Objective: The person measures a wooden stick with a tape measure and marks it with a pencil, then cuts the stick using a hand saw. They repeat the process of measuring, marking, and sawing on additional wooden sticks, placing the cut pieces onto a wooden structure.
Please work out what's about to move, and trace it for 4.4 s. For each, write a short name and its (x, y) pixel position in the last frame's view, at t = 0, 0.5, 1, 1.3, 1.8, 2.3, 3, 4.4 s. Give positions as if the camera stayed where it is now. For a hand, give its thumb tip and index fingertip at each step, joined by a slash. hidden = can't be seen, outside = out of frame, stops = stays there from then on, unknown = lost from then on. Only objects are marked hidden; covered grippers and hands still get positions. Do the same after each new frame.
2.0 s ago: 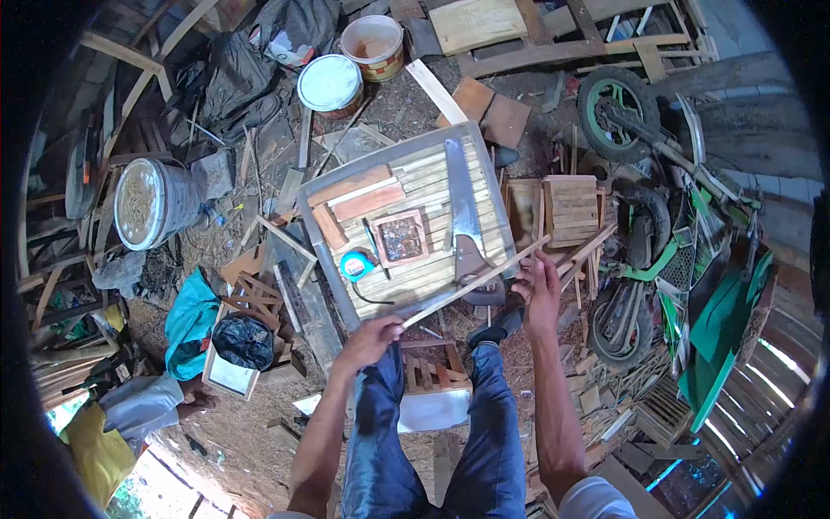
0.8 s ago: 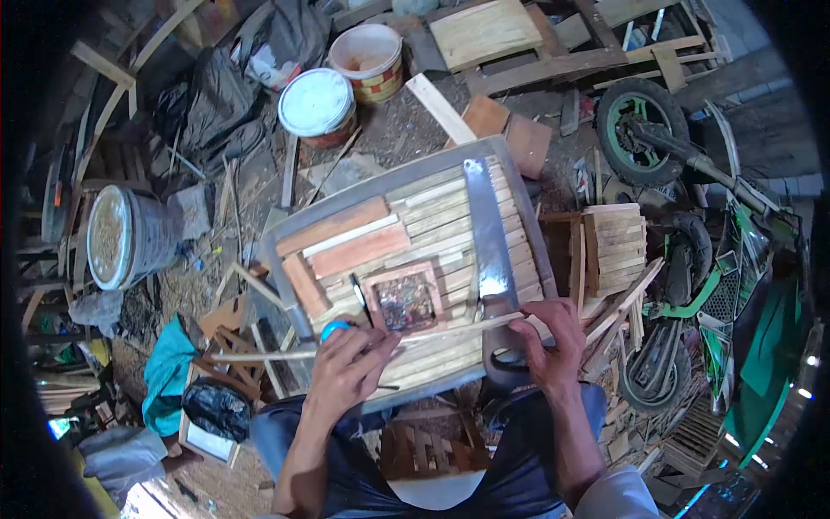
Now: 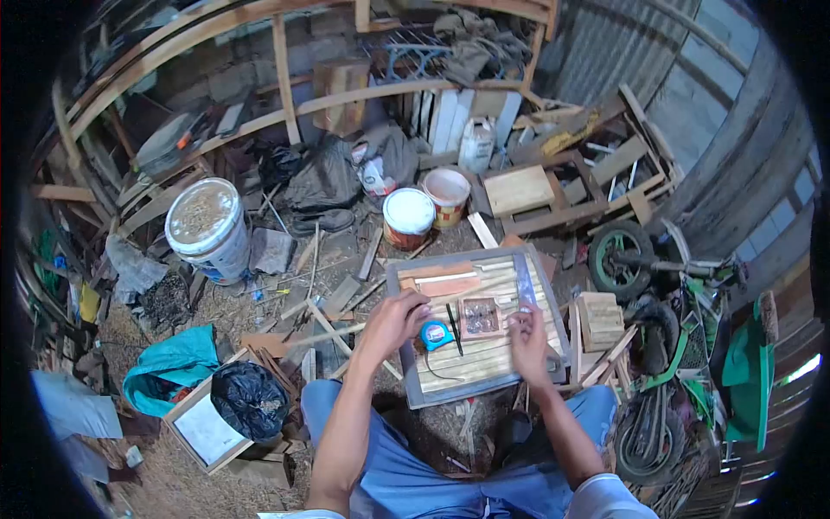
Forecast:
long thin wooden stick: (405, 319) (401, 302) (478, 280) (525, 311) (553, 289) (445, 362) (424, 370) (437, 369)
blue and pink tape measure: (434, 335) (465, 327) (510, 315) (571, 340) (579, 303) (584, 342) (548, 355) (552, 367)
left hand: (424, 308)/(425, 301) (406, 301)/(405, 286) (467, 246)/(467, 226) (518, 279)/(521, 257) (547, 264)/(550, 240) (494, 357)/(497, 346) (460, 366)/(460, 361) (487, 364)/(495, 353)
right hand: (508, 322)/(514, 310) (419, 350)/(434, 322) (521, 311)/(524, 292) (562, 362)/(595, 317) (589, 298)/(588, 271) (610, 329)/(593, 320) (563, 338)/(553, 332) (566, 346)/(556, 344)

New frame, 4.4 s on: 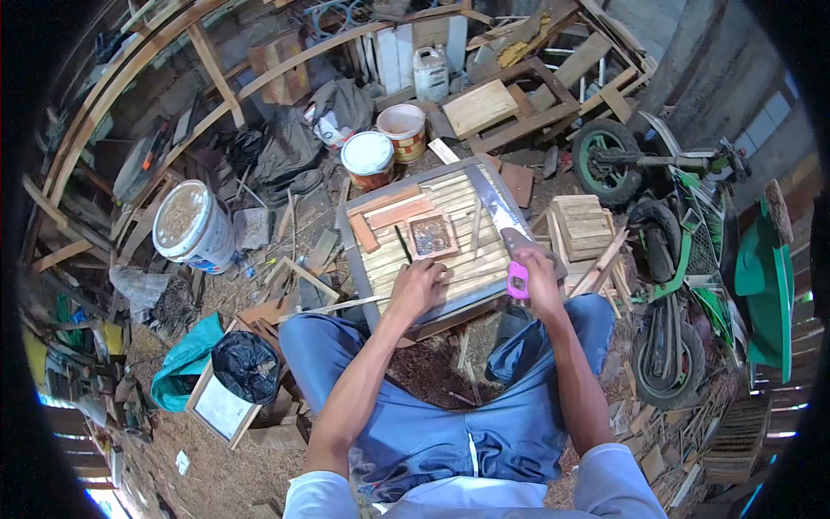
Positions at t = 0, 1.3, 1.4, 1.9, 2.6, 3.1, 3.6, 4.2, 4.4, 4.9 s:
long thin wooden stick: (386, 297) (409, 285) stops
blue and pink tape measure: (517, 280) (377, 253) (381, 255) (439, 269) (444, 277) (439, 275) (435, 274) (429, 274) stops
black pencil: (403, 245) hidden hidden (468, 219) (514, 211) (508, 215) (519, 207) (518, 217) stops
left hand: (439, 285)/(446, 272) (398, 261)/(388, 241) (401, 262)/(392, 240) (457, 277)/(448, 262) (453, 282)/(450, 265) (456, 287)/(441, 272) (445, 284)/(437, 267) (434, 285)/(434, 267) stops
right hand: (523, 254)/(516, 254) (410, 272)/(410, 271) (419, 273)/(417, 276) (463, 260)/(470, 264) (503, 249)/(515, 240) (502, 254)/(517, 243) (502, 249)/(516, 232) (499, 252)/(513, 239) stops

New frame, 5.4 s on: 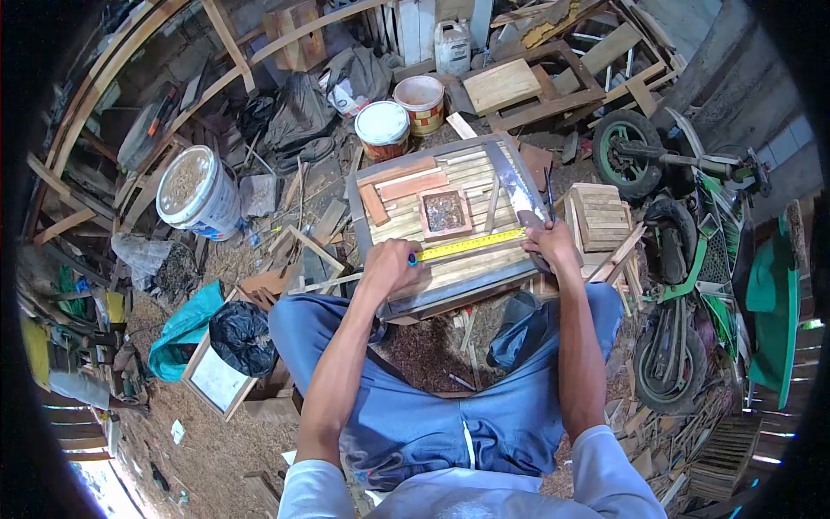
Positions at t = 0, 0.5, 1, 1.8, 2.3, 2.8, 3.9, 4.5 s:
black pencil: (549, 197) (542, 179) (496, 234) (486, 258) stops
right hand: (527, 229)/(534, 229) (547, 208)/(535, 213) (467, 248)/(466, 244) (461, 261)/(464, 258) stops

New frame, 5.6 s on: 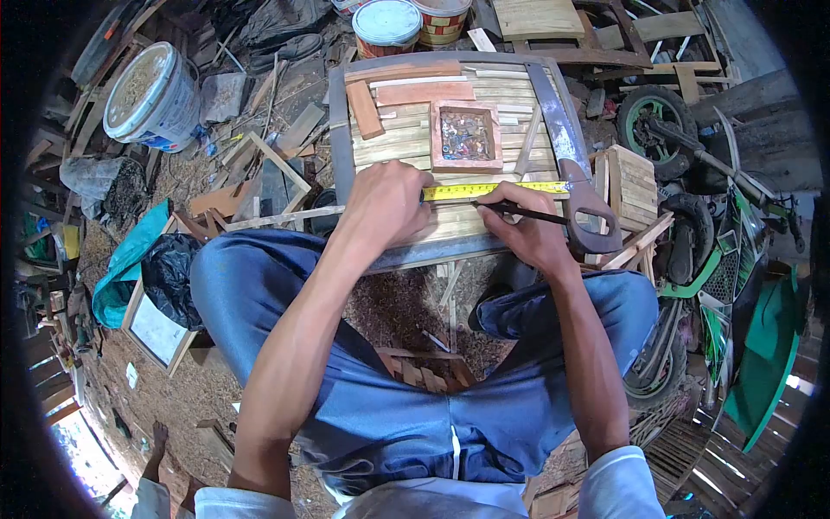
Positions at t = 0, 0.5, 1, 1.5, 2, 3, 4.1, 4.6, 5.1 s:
long thin wooden stick: (420, 202) (420, 202) (399, 205) (360, 205) (364, 204) (333, 200) (393, 197) (450, 205) (514, 191)
blue and pink tape measure: (420, 195) (421, 193) (476, 201) (504, 197) (476, 184) (370, 119) (389, 109) stops
black pencil: (521, 211) (558, 207) (558, 207) (539, 222) (505, 223) (482, 153) (406, 121) stops
hand saw with brown handle: (567, 154) (567, 154) (567, 154) (567, 154) (567, 154) (567, 154) (570, 153) (612, 175) (664, 212)
left hand: (422, 207)/(422, 188) (423, 206)/(428, 184) (485, 205)/(482, 178) (517, 199)/(502, 178) (503, 181)/(472, 178) (364, 103)/(364, 103) (454, 216)/(456, 200) (503, 224)/(507, 211) (587, 209)/(583, 200)
right hand: (485, 213)/(487, 204) (558, 181)/(557, 168) (582, 195)/(569, 177) (548, 207)/(542, 200) (525, 218)/(508, 204) (478, 191)/(489, 170) (562, 228)/(585, 214) (643, 221)/(634, 229) (670, 270)/(652, 284)

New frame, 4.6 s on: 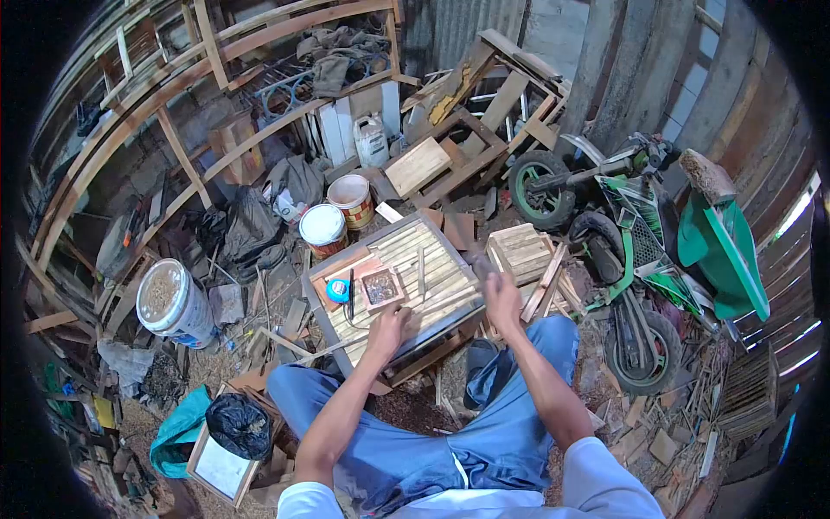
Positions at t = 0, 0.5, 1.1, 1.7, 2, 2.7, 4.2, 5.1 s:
long thin wooden stick: (386, 327) (425, 303) (434, 295) (438, 293) stops
hand saw with brown handle: (477, 259) (521, 254) (487, 285) (491, 285) (490, 290) (492, 295) (502, 318) (492, 297)
left hand: (411, 323)/(410, 315) (468, 289)/(465, 286) (474, 282)/(469, 279) stops
right hand: (490, 274)/(494, 281) (527, 286)/(524, 302) (503, 321)/(507, 335) (502, 321)/(510, 340) (503, 324)/(509, 339) (507, 334)/(512, 344) (517, 361)/(524, 372) (506, 339)/(512, 350)

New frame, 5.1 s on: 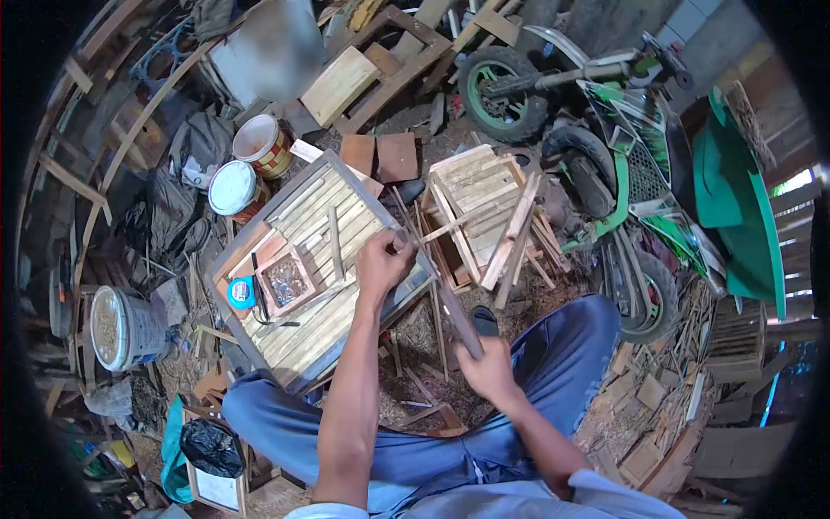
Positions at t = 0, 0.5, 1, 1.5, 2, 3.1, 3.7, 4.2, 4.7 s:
hand saw with brown handle: (436, 276) (438, 282) (437, 273) (432, 274) (426, 260) (442, 294) (452, 301) (458, 314) (454, 305)
right hand: (459, 346)/(468, 356) (459, 353)/(467, 359) (458, 348)/(465, 353) (454, 344)/(463, 352) (447, 327)/(457, 335) (465, 377)/(473, 375) (479, 391)/(484, 391) (486, 397)/(490, 401) (478, 387)/(484, 391)

